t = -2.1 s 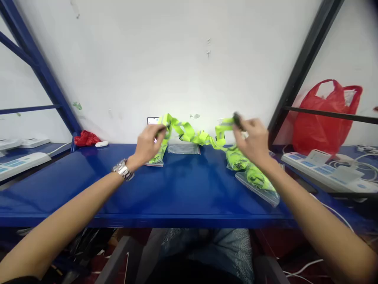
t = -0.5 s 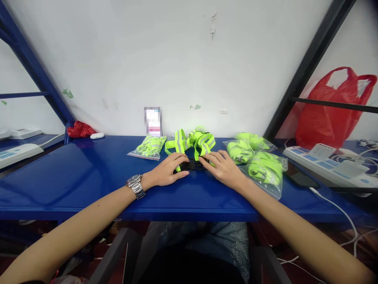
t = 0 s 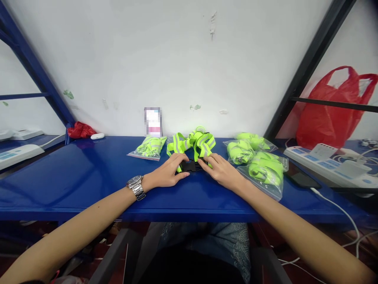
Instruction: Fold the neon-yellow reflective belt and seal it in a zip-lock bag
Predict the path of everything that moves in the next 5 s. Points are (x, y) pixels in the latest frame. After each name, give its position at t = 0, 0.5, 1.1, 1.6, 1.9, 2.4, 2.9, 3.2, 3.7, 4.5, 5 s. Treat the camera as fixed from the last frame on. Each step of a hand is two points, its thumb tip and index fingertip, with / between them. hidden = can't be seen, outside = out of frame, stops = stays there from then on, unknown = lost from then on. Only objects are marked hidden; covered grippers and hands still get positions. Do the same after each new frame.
neon-yellow reflective belt: (193, 147) (192, 148) (191, 149) (193, 150) (193, 149) (195, 150) (197, 152) (199, 154) (197, 153) stops
left hand: (189, 174)/(190, 162) (189, 173)/(188, 153) (185, 173)/(191, 155) (165, 166)/(169, 158) (164, 156)/(162, 150) (160, 160)/(171, 151) (179, 161)/(179, 163) (184, 176)/(191, 174) (179, 165)/(171, 172) (187, 181)/(192, 178) (185, 181)/(184, 179)
right hand: (208, 166)/(197, 162) (212, 167)/(205, 168) (211, 167)/(202, 169) (227, 166)/(221, 158) (229, 162)/(221, 153) (237, 169)/(221, 166) (222, 167)/(215, 161) (220, 167)/(207, 156) (219, 162)/(221, 167) (199, 178)/(189, 171) (201, 180)/(192, 176)

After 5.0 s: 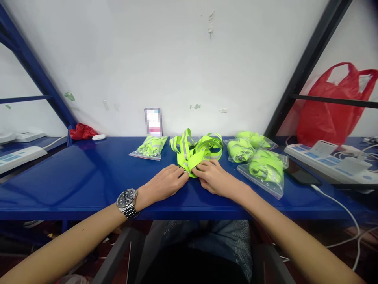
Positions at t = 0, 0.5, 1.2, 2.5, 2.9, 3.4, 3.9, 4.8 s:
neon-yellow reflective belt: (196, 151) (196, 150) (197, 155) (199, 157) (200, 156) (197, 156) (194, 162) (190, 160)
left hand: (186, 180)/(185, 178) (188, 175)/(196, 167) (188, 178)/(193, 169) (188, 165)/(185, 168) (188, 176)/(188, 169) (188, 167)/(179, 173) (187, 166)/(184, 166) (190, 186)/(189, 168)
right hand: (202, 178)/(193, 175) (204, 175)/(194, 174) (203, 177)/(192, 174) (194, 189)/(191, 169) (193, 179)/(194, 171) (195, 165)/(203, 175) (193, 160)/(201, 170) (196, 176)/(193, 167)

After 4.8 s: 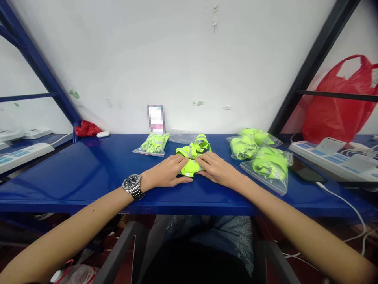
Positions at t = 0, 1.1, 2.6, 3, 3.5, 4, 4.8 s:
neon-yellow reflective belt: (193, 156) (203, 160) (199, 156) (203, 150) (202, 146) (201, 145) (204, 157)
left hand: (192, 182)/(192, 165) (198, 167)/(197, 153) (202, 167)/(198, 148) (212, 168)/(201, 142) (204, 160)/(199, 142) (201, 159)/(196, 140) (196, 164)/(205, 147)
right hand: (198, 172)/(195, 164) (197, 151)/(202, 160) (199, 161)/(196, 145) (208, 147)/(203, 143) (215, 136)/(202, 139) (213, 134)/(196, 138) (203, 153)/(199, 149)

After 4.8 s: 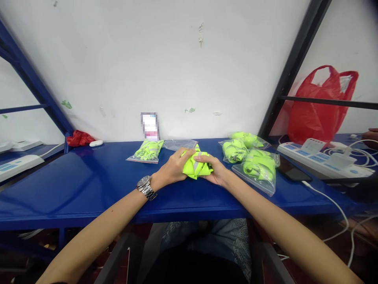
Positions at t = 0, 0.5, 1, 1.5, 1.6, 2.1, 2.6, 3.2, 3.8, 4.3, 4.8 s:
neon-yellow reflective belt: (197, 163) (198, 166) (204, 170) (218, 166) (221, 164) (218, 164) (206, 167) (213, 159) (207, 169) (204, 166) (204, 165)
clear zip-lock bag: (180, 144) (180, 144) (180, 144) (180, 144) (180, 146) (186, 150) (185, 150) (172, 164) (168, 160) (174, 161) (169, 165)
left hand: (190, 169)/(198, 153) (193, 175)/(199, 155) (199, 181)/(207, 156) (200, 146)/(199, 134) (196, 142)/(193, 143) (187, 158)/(188, 158) (190, 149)/(188, 152) (192, 166)/(191, 168) (195, 160)/(194, 166) (184, 173)/(191, 161) (197, 184)/(195, 159)
right hand: (195, 160)/(192, 155) (198, 166)/(192, 157) (203, 169)/(202, 159) (220, 164)/(220, 149) (223, 162)/(225, 148) (219, 163)/(219, 149) (209, 166)/(207, 156) (218, 158)/(213, 150) (205, 171)/(206, 162) (205, 165)/(205, 159) (205, 163)/(204, 158)

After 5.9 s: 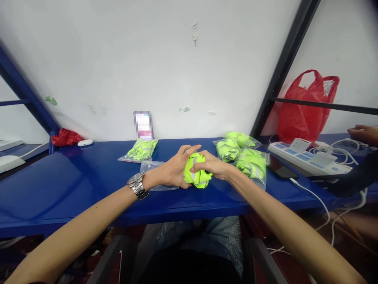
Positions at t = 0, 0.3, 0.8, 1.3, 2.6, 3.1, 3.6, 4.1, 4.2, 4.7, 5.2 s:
neon-yellow reflective belt: (197, 170) (194, 164) (193, 163) (199, 167) (186, 159) (182, 157) (190, 159) (191, 168) stops
clear zip-lock bag: (161, 174) (159, 165) (153, 169) (165, 164) (175, 150) (170, 152) (174, 154) (162, 165) (164, 166) (167, 166) (166, 164)
left hand: (190, 184)/(200, 146) (186, 174)/(198, 145) (183, 185)/(182, 161) (193, 182)/(192, 141) (174, 155)/(176, 156) (175, 158)/(176, 160) (170, 162)/(186, 148) (183, 177)/(187, 152) (184, 180)/(188, 154) (189, 186)/(194, 148) (184, 179)/(189, 159)
right hand: (191, 171)/(190, 167) (187, 166)/(186, 157) (192, 164)/(191, 158) (197, 171)/(197, 167) (193, 170)/(181, 156) (185, 167)/(180, 153) (189, 161)/(186, 152) (187, 162)/(185, 162) (186, 165)/(184, 164) (188, 168)/(187, 166) (190, 176)/(191, 170)

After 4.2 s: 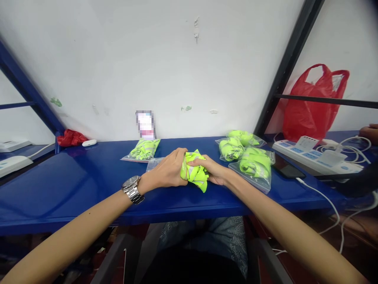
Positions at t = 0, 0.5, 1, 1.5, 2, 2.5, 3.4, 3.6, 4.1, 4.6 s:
neon-yellow reflective belt: (194, 169) (196, 171) (195, 170) (193, 167) (190, 167) (186, 162) (175, 157) (173, 160) (193, 159) (192, 157)
clear zip-lock bag: (166, 166) (169, 166) (169, 164) (170, 163) (175, 164) (177, 160) (174, 157) (173, 160) (194, 160) (192, 157)
left hand: (187, 180)/(191, 154) (192, 185)/(196, 148) (186, 178)/(192, 158) (192, 175)/(190, 153) (193, 175)/(195, 159) (190, 171)/(191, 148) (194, 163)/(193, 142) (193, 144)/(183, 126) (185, 139)/(185, 144) (187, 143)/(180, 148)
right hand: (188, 165)/(186, 163) (190, 167)/(190, 165) (192, 176)/(194, 170) (182, 163)/(195, 164) (187, 164)/(194, 170) (195, 170)/(188, 162) (186, 150)/(187, 157) (193, 144)/(184, 141) (204, 142)/(205, 142) (207, 138)/(217, 138)

